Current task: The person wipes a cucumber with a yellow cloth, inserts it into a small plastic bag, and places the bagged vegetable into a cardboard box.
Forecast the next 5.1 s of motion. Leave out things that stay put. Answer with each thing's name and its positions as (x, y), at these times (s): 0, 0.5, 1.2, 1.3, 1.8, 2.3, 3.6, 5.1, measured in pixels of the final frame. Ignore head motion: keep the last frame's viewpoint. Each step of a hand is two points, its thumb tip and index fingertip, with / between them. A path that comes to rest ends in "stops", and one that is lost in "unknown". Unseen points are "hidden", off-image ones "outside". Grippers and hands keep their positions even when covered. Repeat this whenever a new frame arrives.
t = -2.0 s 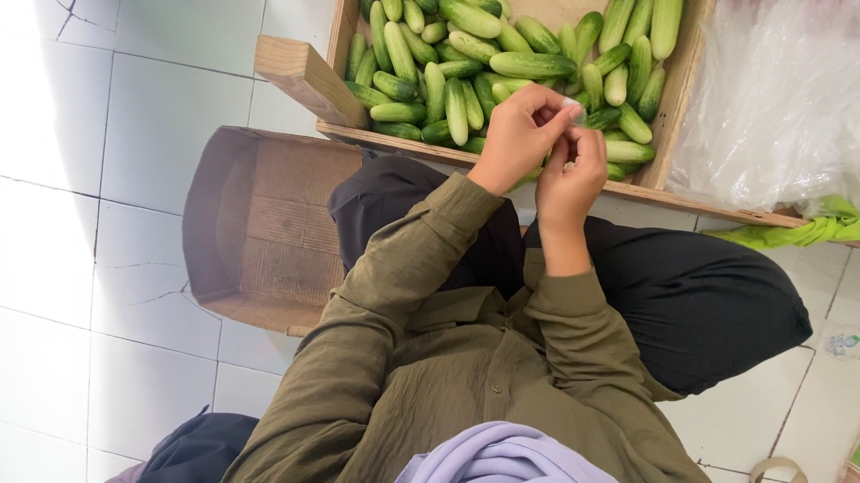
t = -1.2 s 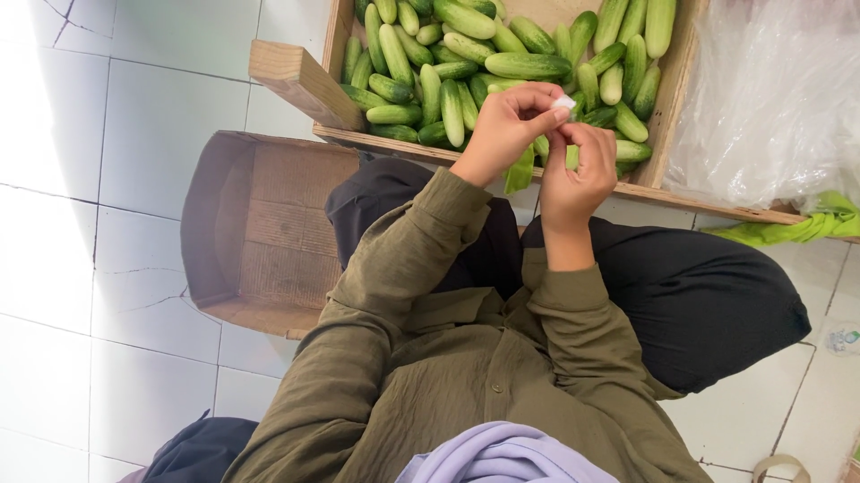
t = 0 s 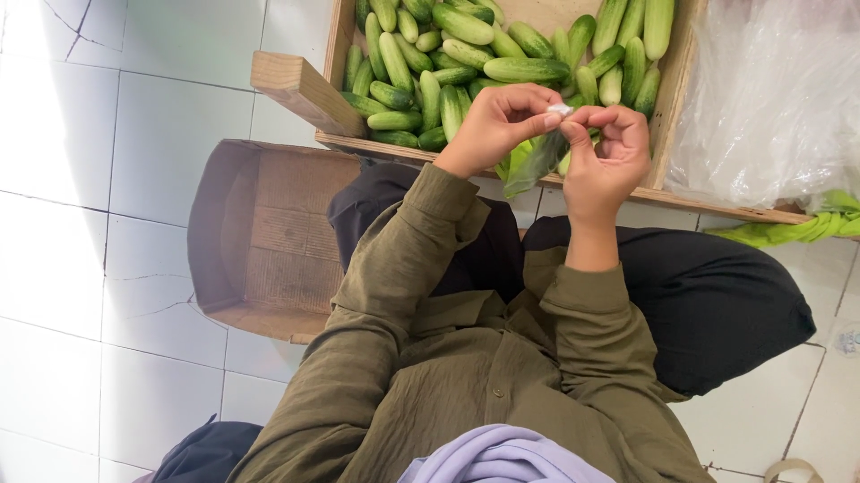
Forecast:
cucumber in a small clear plastic bag: (539, 156) (534, 151) (538, 151) (537, 160) (531, 148) (533, 159) (512, 138) (298, 321)
left hand: (558, 119)/(559, 123) (563, 131)/(564, 115) (557, 120)/(567, 113) (558, 119)/(566, 112) (559, 110)/(565, 97) (564, 121)/(568, 115) (509, 83)/(509, 58) (264, 331)/(257, 334)
right hand: (569, 116)/(593, 124) (578, 110)/(580, 103) (568, 108)/(568, 115) (566, 110)/(566, 116) (582, 103)/(585, 94) (576, 104)/(572, 123) (556, 115)/(494, 120) (322, 322)/(318, 309)

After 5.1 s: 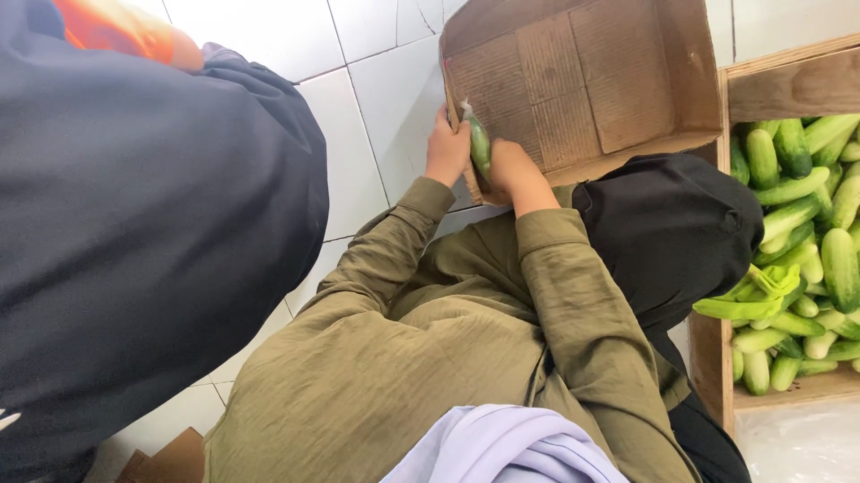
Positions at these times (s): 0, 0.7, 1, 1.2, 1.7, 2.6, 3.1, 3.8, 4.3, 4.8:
cucumber in a small clear plastic bag: (478, 145) (492, 156) (542, 178) stops
yellow-green cloth: (761, 293) (761, 293) (761, 293) (761, 293) (809, 304) outside outside outside outside outside
left hand: (469, 122)/(446, 104) (470, 128)/(442, 100) (560, 123)/(559, 83) (819, 207)/(859, 191) (782, 225)/(798, 231) outside outside outside outside outside
right hand: (489, 173)/(495, 156) (507, 165)/(515, 142) (785, 231)/(787, 217) (846, 333)/(849, 321) (759, 331)/(802, 326) outside outside outside outside outside

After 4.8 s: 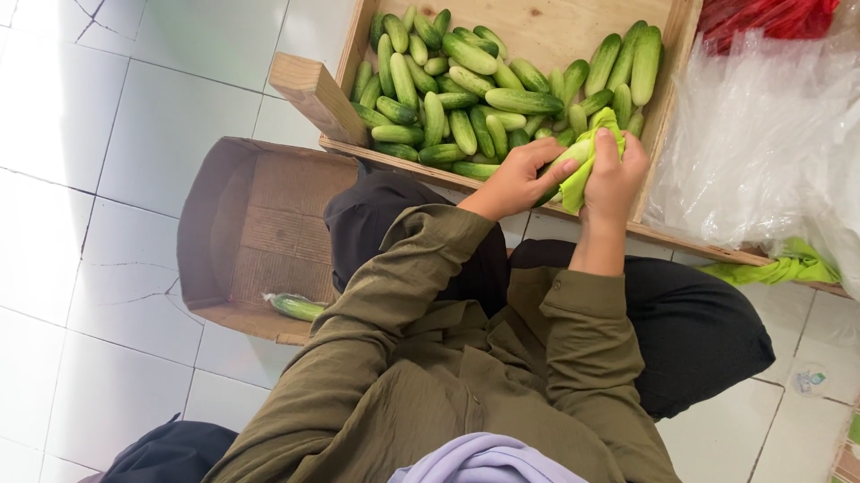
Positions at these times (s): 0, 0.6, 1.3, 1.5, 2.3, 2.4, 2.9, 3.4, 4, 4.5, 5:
yellow-green cloth: (589, 154) (547, 154) (566, 125) (542, 140) (541, 137) (532, 147) (581, 112) (538, 142) (573, 115) (533, 149) (550, 159)
pale-tipped green cucumber: (564, 166) (546, 128) (554, 129) (535, 120) (536, 122) (529, 122) (546, 150) (530, 125) (541, 159) (519, 126) (547, 140)
left hand: (570, 161)/(575, 165) (532, 107)/(550, 107) (547, 117)/(561, 122) (519, 101)/(538, 94) (519, 100)/(536, 86) (510, 99)/(527, 91) (548, 117)/(558, 125) (512, 105)/(528, 101) (543, 120)/(556, 130) (505, 101)/(531, 108) (542, 109)/(563, 116)
right hand: (608, 131)/(605, 144) (555, 164)/(569, 127) (559, 131)/(575, 107) (526, 158)/(557, 125) (527, 147)/(556, 118) (520, 158)/(544, 127) (582, 103)/(577, 115) (522, 149)/(547, 126) (570, 110)/(563, 126) (522, 159)/(533, 128) (534, 167)/(573, 137)

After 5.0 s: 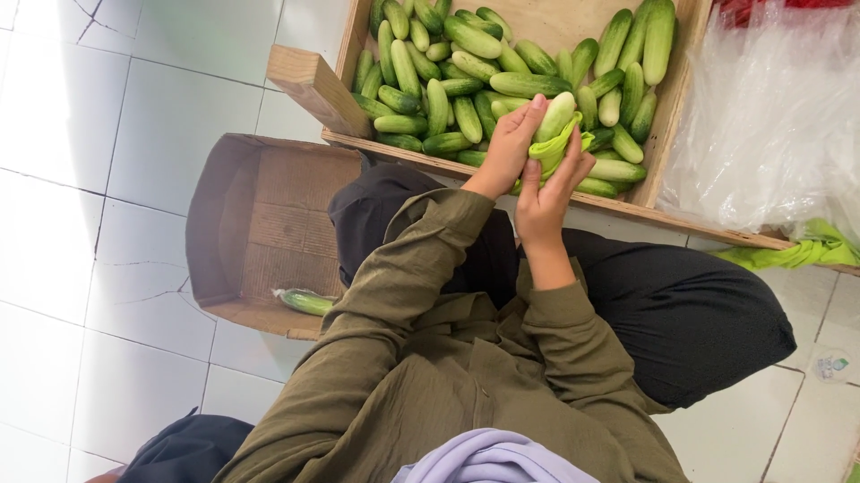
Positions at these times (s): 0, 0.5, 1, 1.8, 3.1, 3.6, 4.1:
yellow-green cloth: (552, 149) (591, 112) (513, 177) (559, 113) (580, 138) (572, 131) (553, 127)
pale-tipped green cucumber: (550, 129) (558, 142) (516, 106) (544, 127) (546, 139) (549, 155) (536, 144)
left hand: (543, 96)/(565, 103) (562, 112)/(580, 106) (500, 72)/(542, 67) (544, 92)/(562, 107) (542, 99)/(557, 108) (553, 108)/(557, 129) (542, 97)/(541, 121)
right hand: (536, 157)/(576, 125) (590, 98)/(591, 100) (511, 170)/(511, 164) (570, 111)/(585, 74) (620, 111)/(597, 100) (585, 101)/(576, 112) (568, 99)/(555, 96)

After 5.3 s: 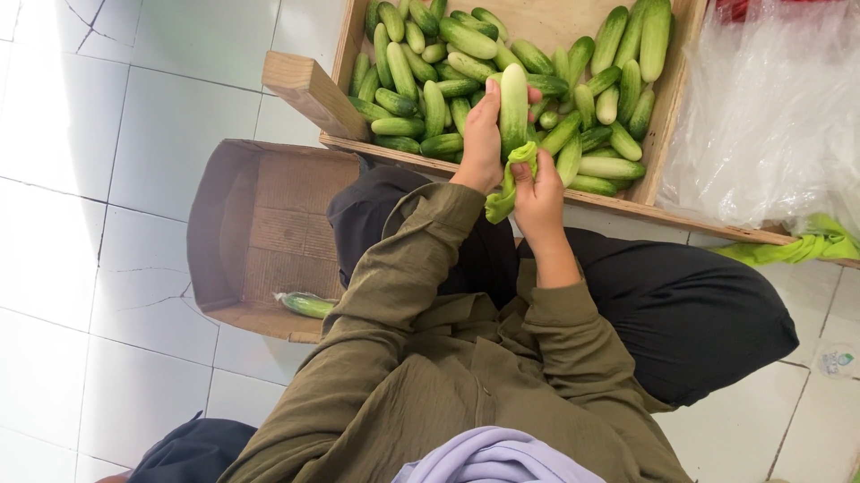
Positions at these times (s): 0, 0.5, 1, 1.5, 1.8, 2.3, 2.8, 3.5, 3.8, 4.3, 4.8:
yellow-green cloth: (512, 177) (527, 146) (554, 140) (515, 150) (537, 132) (533, 128) (557, 129) (542, 157) (518, 171) (518, 185) (542, 163)
pale-tipped green cucumber: (513, 110) (530, 120) (543, 144) (514, 114) (534, 127) (528, 118) (542, 137) (535, 128) (523, 120) (531, 123) (504, 110)
left hand: (492, 80)/(533, 95) (513, 91)/(534, 101) (548, 113)/(554, 122) (498, 88)/(505, 92) (534, 96)/(549, 111) (513, 91)/(526, 84) (555, 119)/(553, 123) (533, 99)/(544, 104) (511, 87)/(531, 88) (523, 90)/(548, 91) (484, 77)/(507, 95)
right hand: (517, 159)/(516, 162) (523, 150)/(544, 118) (575, 100)/(566, 118) (513, 148)/(524, 124) (553, 106)/(556, 94) (537, 117)/(551, 94) (571, 94)/(567, 107) (568, 105)/(568, 101) (546, 131)/(552, 121) (551, 126)/(523, 123) (588, 158)/(558, 135)

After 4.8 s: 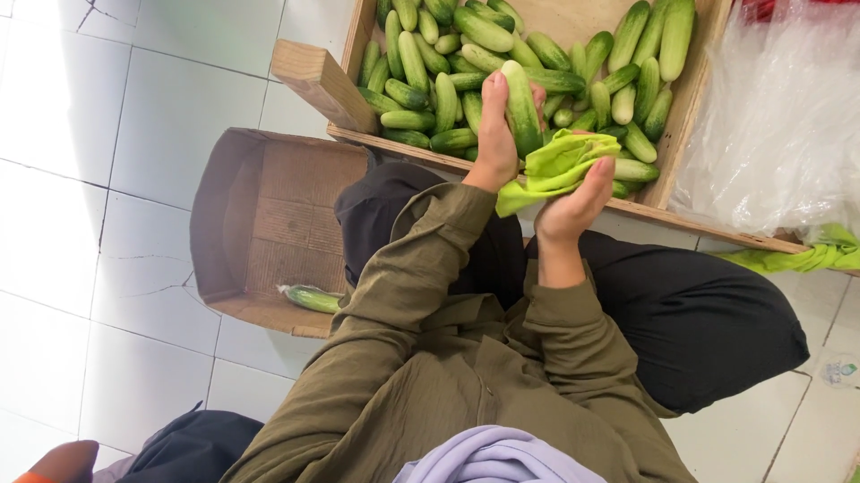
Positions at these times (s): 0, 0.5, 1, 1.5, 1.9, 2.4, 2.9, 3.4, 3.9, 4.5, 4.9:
yellow-green cloth: (559, 165) (556, 129) (543, 149) (568, 126) (553, 147) (554, 153) (537, 173) (551, 167) (538, 172) (539, 169) (564, 142)
pale-tipped green cucumber: (521, 109) (547, 115) (537, 112) (551, 137) (547, 126) (546, 126) (534, 118) (544, 129) (540, 117) (543, 120) (552, 131)
left hand: (502, 74)/(525, 93) (544, 93)/(554, 89) (530, 91)/(536, 89) (553, 99)/(565, 104) (540, 99)/(553, 90) (537, 88)/(560, 85) (523, 81)/(536, 79) (536, 98)/(550, 101) (529, 82)/(544, 87) (532, 84)/(540, 75) (564, 97)/(564, 85)
right hand: (608, 162)/(577, 137) (571, 109)/(577, 84) (547, 140)/(550, 134) (572, 88)/(581, 84) (563, 121)/(565, 117) (570, 117)/(575, 110) (553, 140)/(550, 140) (575, 125)/(567, 131) (560, 138)/(556, 143) (559, 136)/(555, 142) (589, 98)/(586, 100)

